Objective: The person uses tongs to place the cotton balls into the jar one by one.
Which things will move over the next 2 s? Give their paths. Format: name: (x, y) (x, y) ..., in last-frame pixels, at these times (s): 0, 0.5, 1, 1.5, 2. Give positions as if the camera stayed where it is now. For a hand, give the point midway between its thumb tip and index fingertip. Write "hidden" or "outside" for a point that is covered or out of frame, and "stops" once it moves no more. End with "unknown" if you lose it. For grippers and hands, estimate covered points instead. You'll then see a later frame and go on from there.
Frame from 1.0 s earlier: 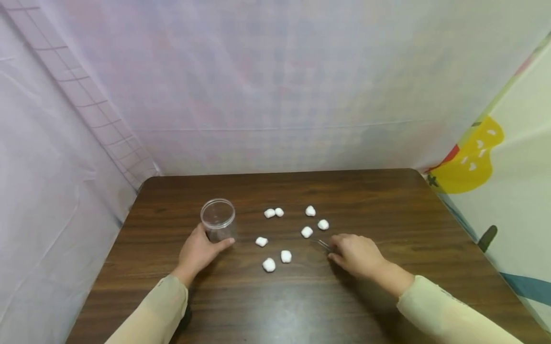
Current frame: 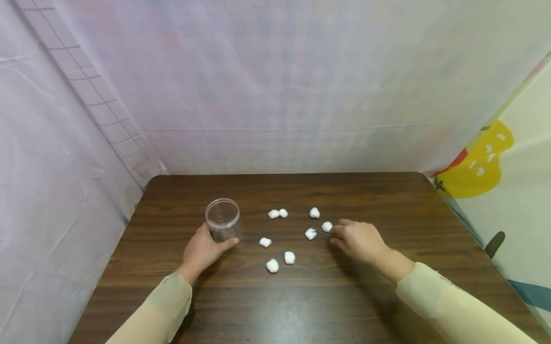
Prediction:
metal tweezers: (326, 233) (325, 235) (325, 234) (327, 234) (318, 223)
white cotton ball: (311, 233) (311, 233) (311, 233) (313, 234) (303, 223)
right hand: (338, 236) (337, 239) (337, 238) (340, 237) (329, 225)

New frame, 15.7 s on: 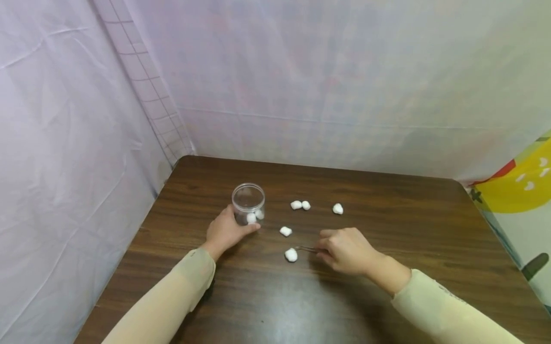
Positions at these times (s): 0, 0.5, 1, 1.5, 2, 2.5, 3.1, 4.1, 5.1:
metal tweezers: (313, 249) (309, 252) (307, 253) (312, 250) (320, 233) (295, 194) (269, 192) (271, 195) (300, 227)
white cotton ball: (291, 254) (291, 254) (291, 255) (295, 252) (304, 234) (278, 195) (253, 195) hidden hidden
right hand: (325, 251) (321, 254) (322, 254) (325, 250) (334, 234) (310, 197) (284, 194) (285, 196) (316, 230)

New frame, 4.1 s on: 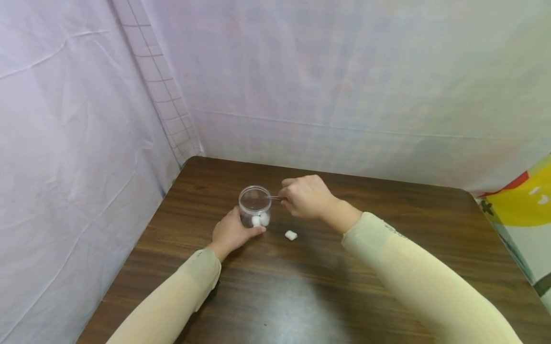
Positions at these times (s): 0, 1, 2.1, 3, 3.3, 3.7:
metal tweezers: (277, 198) (306, 231) (305, 234) (315, 212) (303, 193) (279, 189)
white cotton ball: (291, 235) (291, 235) (291, 235) (300, 211) (287, 193) (262, 190)
right hand: (291, 199) (321, 234) (320, 237) (328, 214) (317, 197) (294, 192)

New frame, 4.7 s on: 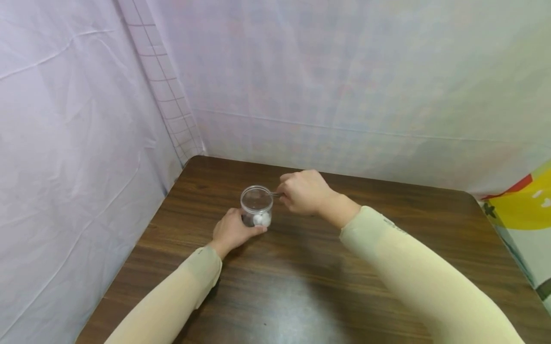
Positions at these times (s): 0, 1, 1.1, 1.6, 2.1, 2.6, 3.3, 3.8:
metal tweezers: (275, 195) (360, 214) (360, 214) (358, 215) (359, 216) (358, 214) (339, 205) (326, 197)
white cotton ball: hidden (345, 215) (345, 215) (345, 215) (345, 215) (344, 213) (324, 205) (311, 196)
right hand: (290, 195) (372, 220) (372, 221) (372, 223) (371, 221) (371, 220) (351, 209) (338, 201)

